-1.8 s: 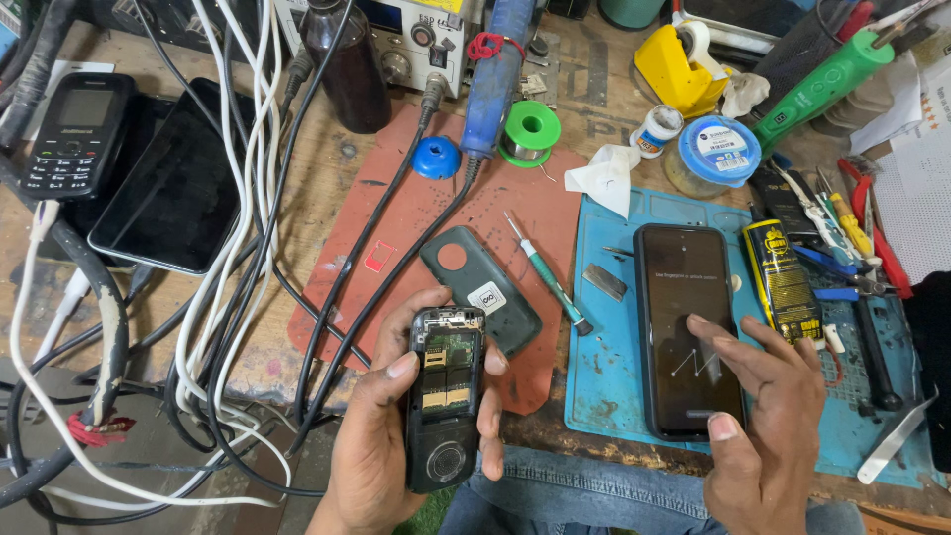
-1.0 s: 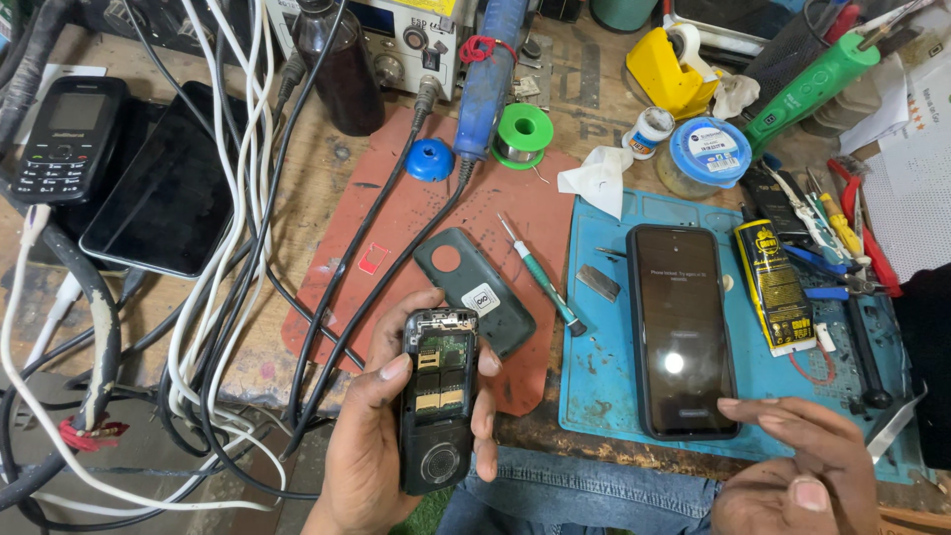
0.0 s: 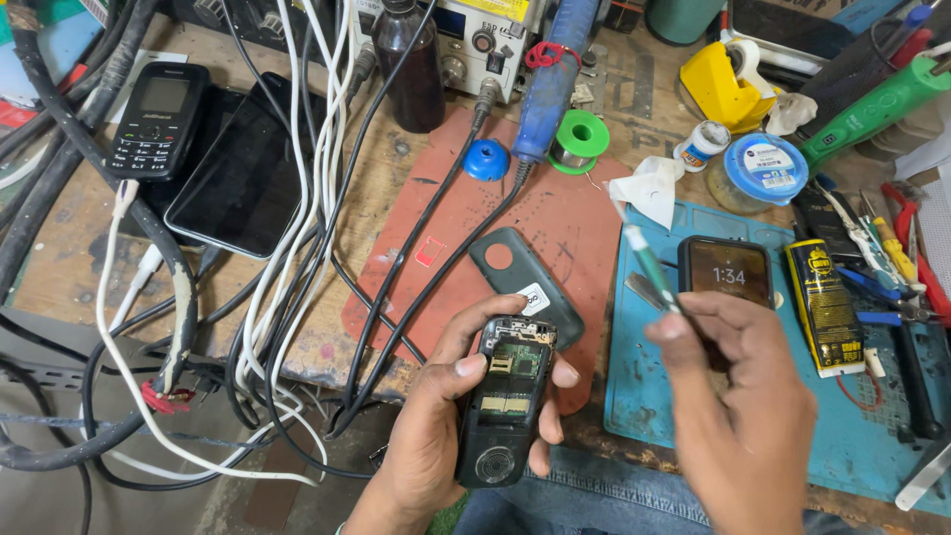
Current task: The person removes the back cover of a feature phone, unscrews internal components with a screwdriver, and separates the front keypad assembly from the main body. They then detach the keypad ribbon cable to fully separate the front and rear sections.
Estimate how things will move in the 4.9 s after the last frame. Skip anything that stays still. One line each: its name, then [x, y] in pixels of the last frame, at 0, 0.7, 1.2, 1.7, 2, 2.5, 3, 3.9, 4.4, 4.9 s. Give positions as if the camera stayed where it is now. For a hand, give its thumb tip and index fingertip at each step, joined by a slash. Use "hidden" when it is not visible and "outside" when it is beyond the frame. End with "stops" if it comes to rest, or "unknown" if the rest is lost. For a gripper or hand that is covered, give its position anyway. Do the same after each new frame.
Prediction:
feature phone body with screen and circuit board: [505, 401] [508, 404] [519, 375] [508, 341] [518, 325] [505, 312] [479, 308] [515, 321] [513, 329] [516, 331]
phone front housing with keypad: hidden hidden hidden [518, 326] [518, 317] [500, 308] [472, 308] [504, 329] [505, 337] [506, 339]
green and white screwdriver: [649, 265] [630, 394] [641, 389] [681, 375] [600, 348] [631, 308] [632, 288] stops
left hand: [472, 356]/[520, 297] [511, 369]/[542, 306] [528, 373]/[542, 305] [539, 358]/[517, 289] [543, 345]/[523, 275] [547, 326]/[496, 231] [511, 343]/[472, 271] [533, 370]/[503, 307] [539, 383]/[508, 315] [535, 388]/[507, 319]
right hand: [675, 331]/[686, 315] [651, 430]/[670, 380] [649, 407]/[664, 375] [665, 396]/[694, 378] [601, 378]/[624, 363] [632, 335]/[648, 323] [536, 354]/[586, 281] [553, 349]/[563, 313] [553, 362]/[567, 321] [557, 369]/[570, 325]

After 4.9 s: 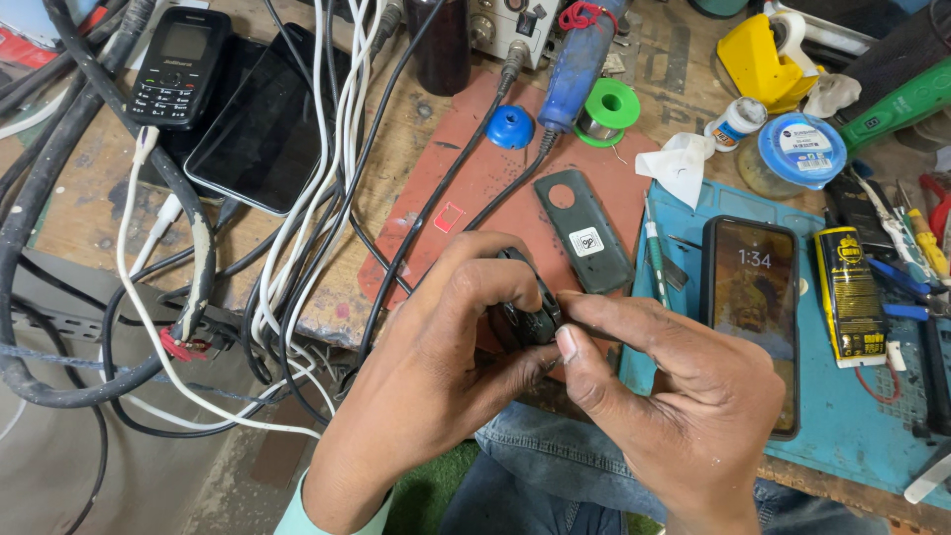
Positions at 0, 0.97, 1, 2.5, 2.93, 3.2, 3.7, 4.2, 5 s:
feature phone body with screen and circuit board: [532, 302] [522, 299] [524, 299] [546, 315] [563, 334] [561, 336] [565, 344] [568, 332] [646, 333]
phone front housing with keypad: [522, 309] [513, 309] [515, 309] [535, 318] [553, 334] [552, 335] [556, 346] [558, 332] [497, 261]
left hand: [548, 359]/[525, 287] [533, 369]/[509, 299] [544, 363]/[508, 298] [558, 431]/[496, 189] [539, 423]/[583, 242] [537, 424]/[586, 242] [535, 429]/[601, 256] [556, 432]/[557, 216] [547, 335]/[481, 202]
right hand: [570, 342]/[587, 299] [522, 358]/[558, 278] [518, 361]/[557, 281] [578, 419]/[585, 363] [592, 393]/[595, 332] [594, 391]/[593, 335] [591, 327]/[615, 263] [623, 315]/[598, 268] [715, 344]/[651, 297]

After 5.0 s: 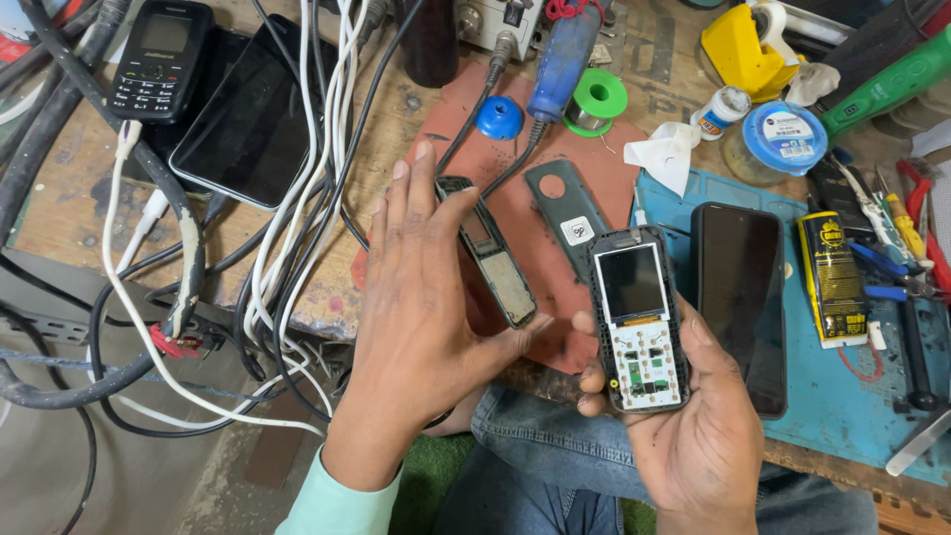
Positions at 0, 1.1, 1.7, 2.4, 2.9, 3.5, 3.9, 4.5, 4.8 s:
feature phone body with screen and circuit board: [637, 321] [625, 325] [562, 323] [540, 310] [540, 312] [543, 313] [539, 313] [536, 307] [533, 305]
white keypad membrane sheet: [646, 366] [639, 365] [543, 364] [533, 351] [534, 354] [536, 357] [536, 355] [534, 344] [530, 342]
left hand: [540, 324]/[472, 194] [507, 290]/[506, 232] [517, 303]/[582, 294] [492, 283]/[558, 254] [501, 283]/[552, 241] [513, 289]/[551, 240] [504, 285]/[546, 234] [503, 284]/[534, 230] [499, 284]/[535, 229]
right hand: [705, 329]/[641, 285] [632, 365]/[654, 307] [548, 366]/[632, 283] [580, 357]/[667, 288] [562, 357]/[659, 293] [564, 355]/[654, 252] [547, 380]/[654, 295] [541, 407]/[672, 335] [534, 406]/[660, 330]

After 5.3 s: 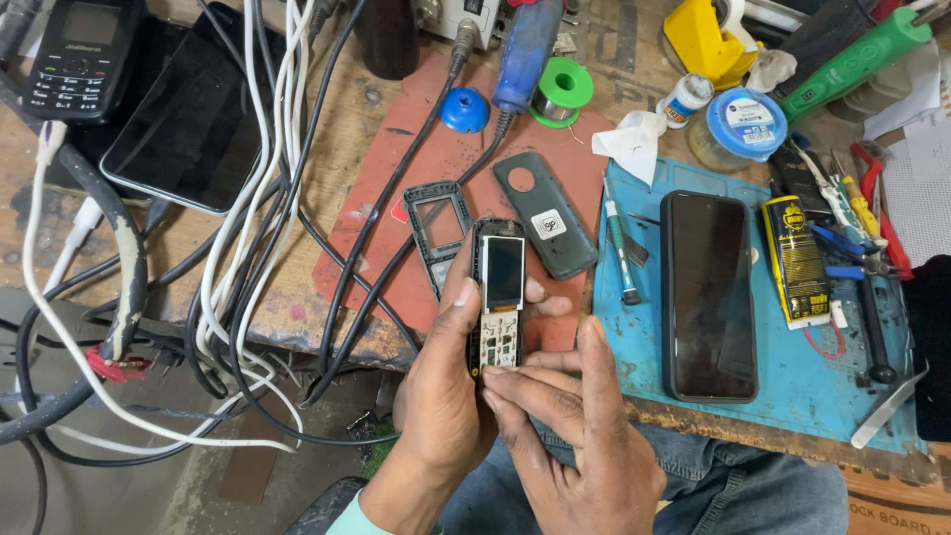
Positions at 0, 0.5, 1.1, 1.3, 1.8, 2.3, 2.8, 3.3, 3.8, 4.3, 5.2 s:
feature phone body with screen and circuit board: [499, 302] [509, 308] [513, 308] [511, 307] [511, 304] [510, 308] [504, 306] [368, 272] [379, 269] [379, 269] [387, 267]
white keypad membrane sheet: [498, 340] [508, 337] [522, 345] [518, 344] [511, 329] [516, 339] [571, 340] [587, 225] [550, 233] stops
left hand: [459, 286]/[500, 232] [470, 281]/[512, 229] [468, 285]/[521, 244] [464, 279]/[525, 252] [466, 280]/[516, 237] [469, 279]/[526, 246] [456, 280]/[516, 254] [303, 264]/[373, 213] [314, 259]/[387, 215] [311, 260]/[382, 213] [317, 260]/[391, 214]
right hand: [494, 392]/[599, 312] [510, 383]/[676, 302] [552, 354]/[672, 273] [545, 356]/[661, 266] [506, 398]/[522, 358] [544, 379]/[579, 318] [582, 368]/[641, 314] [608, 257]/[622, 246] [591, 300]/[592, 244] [569, 322]/[594, 287] [560, 321]/[576, 297]

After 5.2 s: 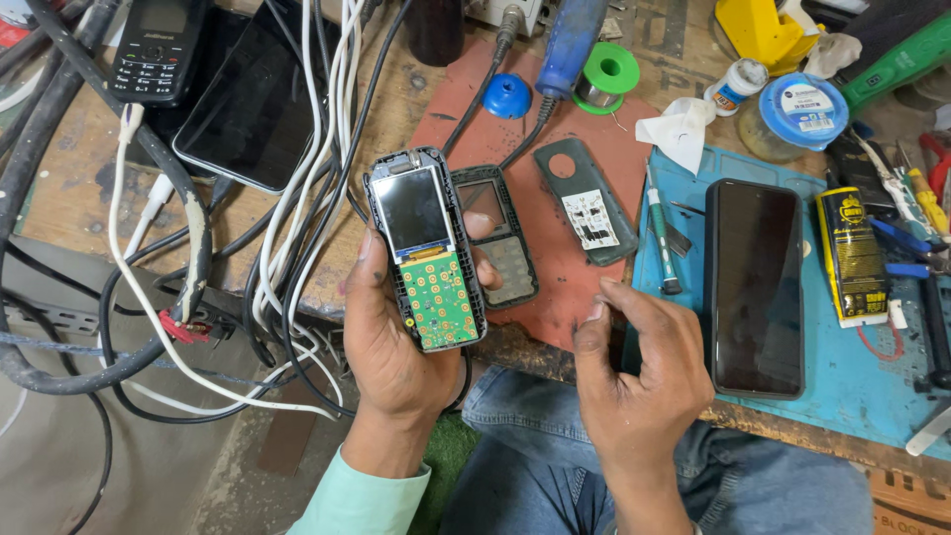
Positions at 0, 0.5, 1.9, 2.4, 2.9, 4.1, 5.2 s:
feature phone body with screen and circuit board: [426, 250] [413, 247] [578, 323] [555, 379] [565, 387] [601, 358] [466, 330]
metal tweezers: [930, 431] [930, 431] [930, 431] [930, 431] [930, 431] [930, 431] outside
left hand: [360, 240]/[432, 198] [353, 236]/[424, 191] [560, 434]/[546, 271] [543, 319]/[562, 324] [568, 346]/[571, 341] [543, 364]/[576, 289] [424, 328]/[456, 207]
right hand: [595, 310]/[612, 286] [590, 308]/[607, 279] [658, 343]/[652, 281] [604, 394]/[630, 315] [626, 386]/[655, 308] [672, 366]/[693, 288] [912, 403]/[947, 415]

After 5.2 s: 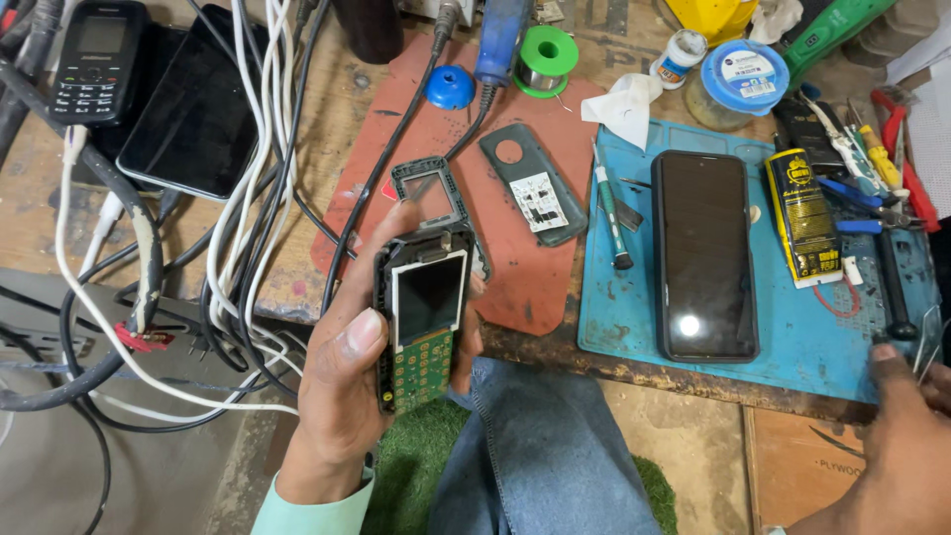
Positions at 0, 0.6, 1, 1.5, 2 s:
feature phone body with screen and circuit board: [423, 320] [429, 311] [474, 346] [491, 346] [491, 348]
metal tweezers: [927, 345] [859, 357] [785, 370] [588, 381] [549, 391]
left hand: [370, 319]/[411, 201] [370, 275]/[423, 202] [401, 276]/[495, 248] [418, 292]/[510, 262] [416, 296]/[511, 265]
right hand: [890, 357]/[925, 366] [914, 366]/[912, 365] [794, 379]/[799, 370] [572, 358]/[586, 321] [535, 382]/[561, 340]

